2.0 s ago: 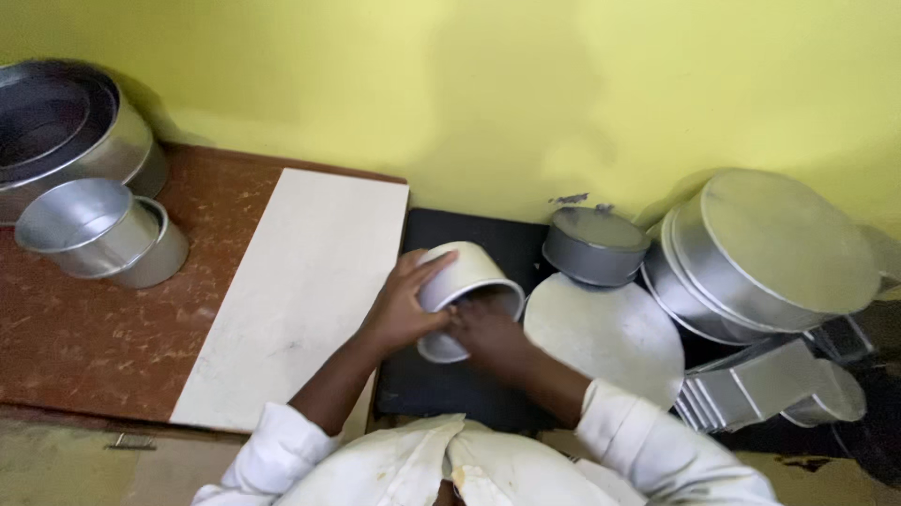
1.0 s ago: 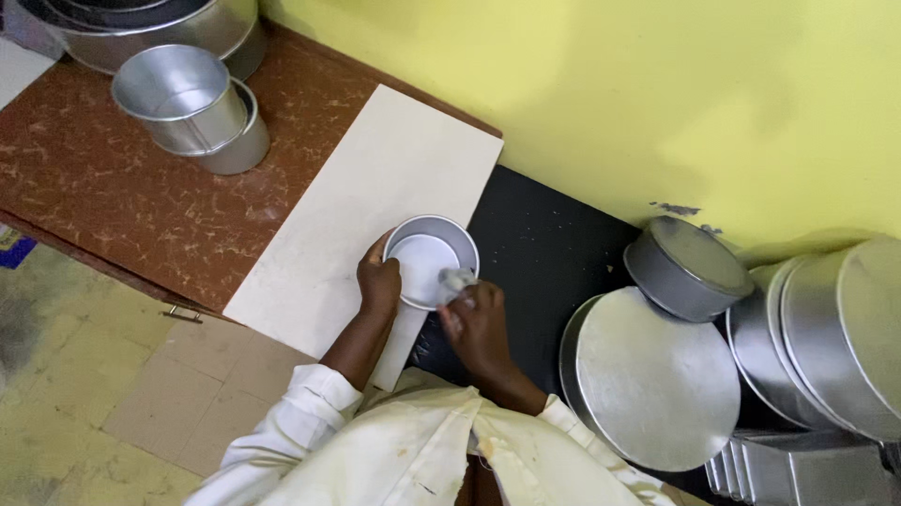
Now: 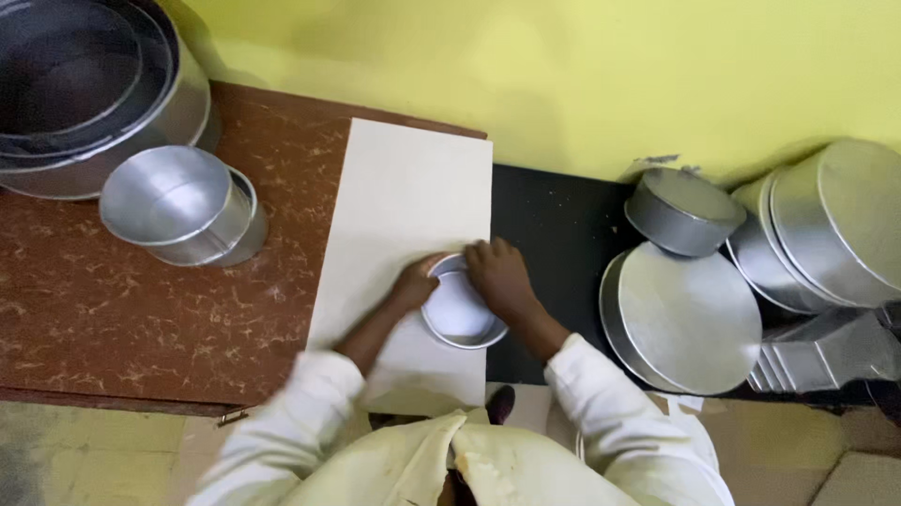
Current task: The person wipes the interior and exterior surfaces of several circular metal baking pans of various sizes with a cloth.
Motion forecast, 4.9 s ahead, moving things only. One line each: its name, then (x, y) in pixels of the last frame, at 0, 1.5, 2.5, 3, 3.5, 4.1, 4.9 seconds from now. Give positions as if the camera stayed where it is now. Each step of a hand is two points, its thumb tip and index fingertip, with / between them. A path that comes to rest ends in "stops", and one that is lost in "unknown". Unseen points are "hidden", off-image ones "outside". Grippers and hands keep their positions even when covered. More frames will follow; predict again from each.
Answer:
small silver round baking pan: (465, 301) (459, 294) (468, 292) (452, 296) (444, 338) (462, 331) (465, 328)
crumpled white cloth: hidden (455, 265) (431, 295) (422, 307) (418, 326) (430, 323) (435, 323)
left hand: (441, 280)/(450, 253) (425, 297)/(424, 261) (422, 296)/(418, 293) (413, 277)/(414, 260) (420, 285)/(433, 275) (436, 290)/(447, 274) (422, 287)/(433, 275)
right hand: (471, 270)/(469, 253) (449, 267)/(449, 250) (434, 319)/(422, 298) (417, 310)/(412, 293) (415, 312)/(420, 302) (431, 306)/(439, 296) (427, 316)/(433, 301)

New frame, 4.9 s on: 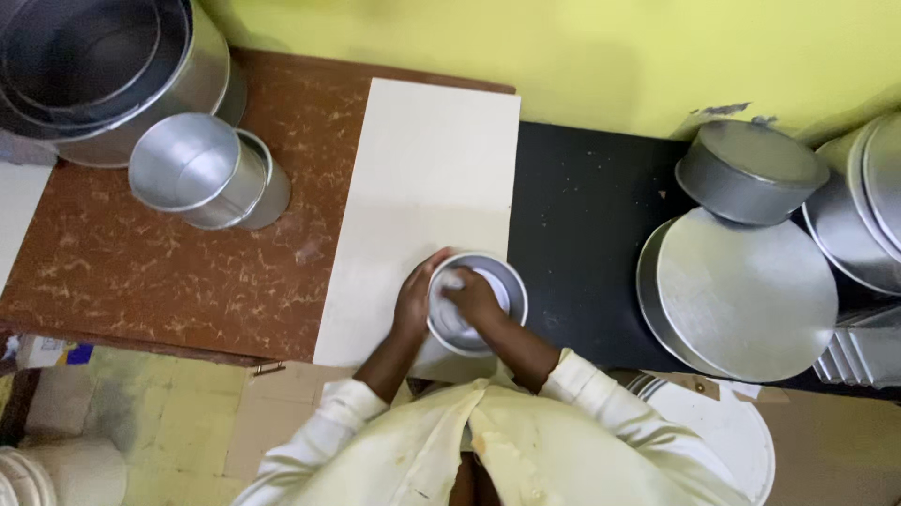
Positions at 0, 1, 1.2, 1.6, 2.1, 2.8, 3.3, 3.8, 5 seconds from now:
small silver round baking pan: (474, 305) (486, 281) (486, 280) (490, 286) (488, 299) (482, 304) (494, 229) (507, 219) (656, 279)
crumpled white cloth: (448, 298) hidden hidden (474, 317) (507, 247) (503, 250) (535, 274) (594, 277) (748, 253)
left hand: (430, 262)/(443, 249) (447, 256)/(452, 240) (447, 256)/(451, 240) (452, 263)/(453, 239) (458, 265)/(458, 290) (457, 269)/(458, 292) (445, 230)/(467, 209) (414, 239)/(450, 201) (589, 235)/(602, 235)
right hand: (439, 291)/(447, 275) (473, 270)/(474, 268) (460, 310)/(477, 307) (470, 351)/(471, 308) (487, 269)/(501, 238) (482, 250)/(493, 234) (501, 281)/(527, 262) (574, 284)/(613, 239) (761, 226)/(741, 211)

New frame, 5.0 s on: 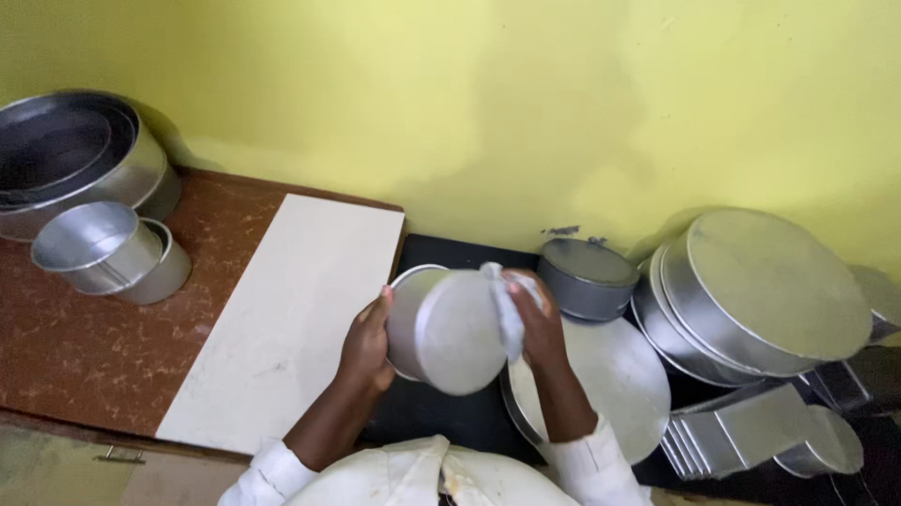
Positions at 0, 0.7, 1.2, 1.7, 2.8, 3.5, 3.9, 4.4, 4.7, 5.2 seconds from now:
small silver round baking pan: (448, 329) (436, 274) (427, 331) (441, 320) (452, 300) (398, 296) (208, 354) (143, 339) stops
crumpled white cloth: (510, 306) (434, 305) (476, 304) (522, 292) (481, 342) (446, 364) (505, 365) (570, 364) (589, 334) (578, 324)
left hand: (385, 287)/(410, 294) (417, 313)/(443, 304) (393, 303)/(375, 339) (397, 276)/(396, 288) (385, 288)/(398, 308) (427, 342)/(410, 345) (255, 373)/(249, 368) (202, 359)/(175, 324) (308, 340)/(291, 314) (318, 343)/(312, 325)
right hand: (510, 284)/(503, 276) (432, 329)/(423, 291) (460, 292)/(449, 272) (510, 283)/(509, 275) (444, 314)/(430, 310) (437, 328)/(426, 327) (522, 339)/(499, 339) (595, 344)/(580, 333) (601, 319)/(605, 322) (585, 300)/(575, 304)

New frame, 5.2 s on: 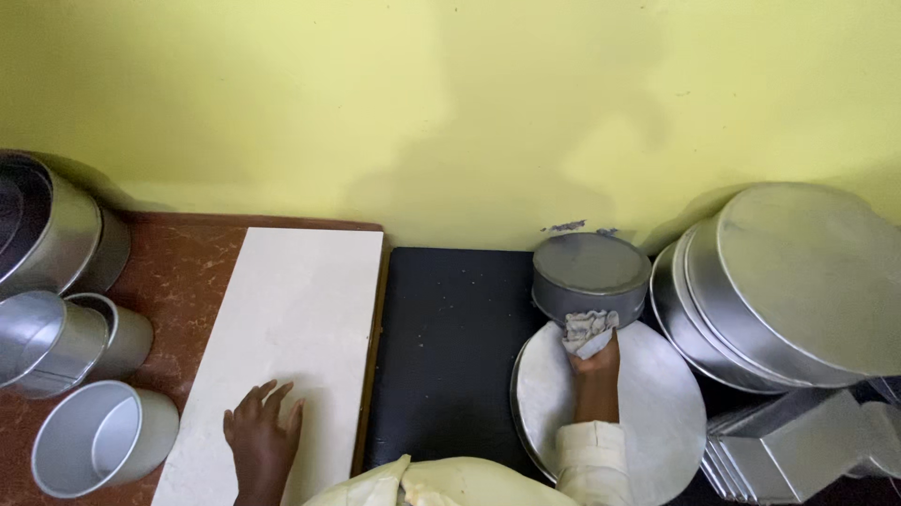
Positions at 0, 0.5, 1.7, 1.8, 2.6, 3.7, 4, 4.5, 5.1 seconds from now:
dark grey round baking pan: (590, 278) (439, 314) (313, 432) (307, 432) (320, 435) (323, 427) (313, 435) stops
crumpled white cloth: (590, 332) (490, 385) (337, 415) (295, 441) (314, 399) (345, 369) (301, 393) (348, 384) (322, 427)
left hand: (301, 404)/(290, 385) (366, 368)/(346, 340) (255, 442)/(257, 396) (252, 444)/(252, 391) (264, 443)/(269, 400) (271, 429)/(276, 393) (261, 422)/(267, 384) stops
right hand: (596, 304)/(585, 310) (484, 373)/(482, 372) (347, 441)/(335, 406) (300, 473)/(287, 449) (316, 404)/(313, 397) (357, 390)/(359, 381) (303, 414)/(291, 400) (356, 399)/(365, 379) (319, 477)/(296, 438)

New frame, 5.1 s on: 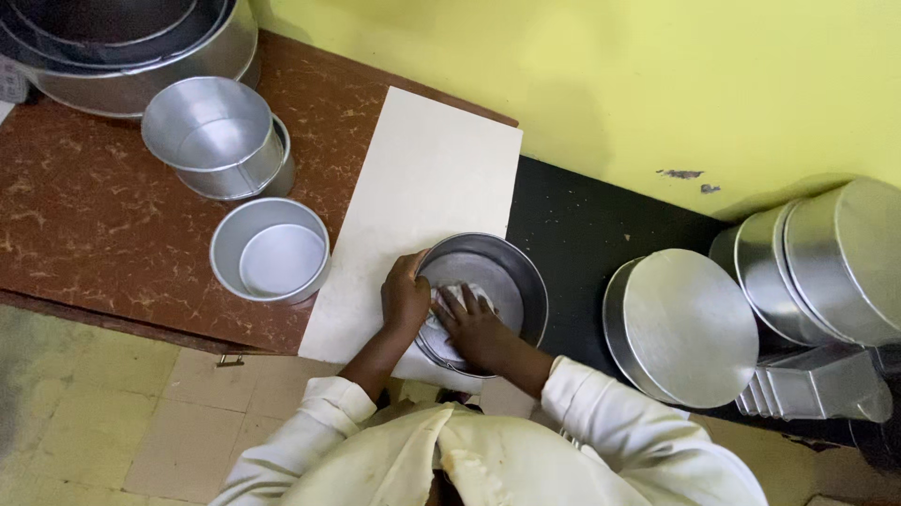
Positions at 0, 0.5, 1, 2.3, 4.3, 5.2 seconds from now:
dark grey round baking pan: (480, 304) (478, 299) (476, 303) (495, 256) (488, 266) (490, 268)
crumpled white cloth: (459, 301) (443, 265) (501, 328) hidden hidden (450, 309)
left hand: (417, 278)/(429, 248) (415, 278)/(425, 249) (414, 280)/(426, 248) (487, 263)/(506, 213) (523, 255)/(529, 219) (525, 243)/(523, 206)
right hand: (450, 343)/(434, 305) (460, 278)/(459, 275) (497, 313)/(504, 310) (427, 297)/(419, 273) (490, 272)/(494, 273) (438, 318)/(437, 292)

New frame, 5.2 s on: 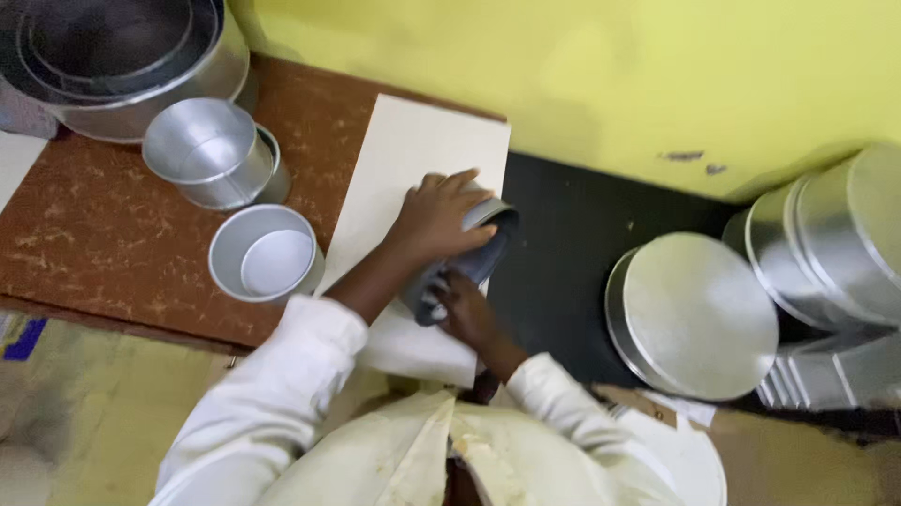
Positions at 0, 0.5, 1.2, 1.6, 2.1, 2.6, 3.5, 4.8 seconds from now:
dark grey round baking pan: (459, 256) (467, 256) (479, 238) (473, 255) (482, 262) (476, 258) (481, 244) (447, 260)
crumpled white cloth: (438, 302) (438, 305) (438, 310) hidden hidden hidden (451, 306) (550, 272)
left hand: (489, 229)/(490, 193) (471, 259)/(489, 213) (477, 238)/(490, 199) (478, 254)/(500, 216) (499, 271)/(522, 235) (489, 264)/(511, 225) (465, 259)/(478, 200) (348, 217)/(372, 214)
right hand: (427, 312)/(424, 286) (486, 272)/(485, 265) (417, 312)/(422, 298) (467, 295)/(470, 283) (473, 285)/(473, 270) (478, 279)/(481, 268) (429, 298)/(439, 286) (530, 253)/(504, 247)

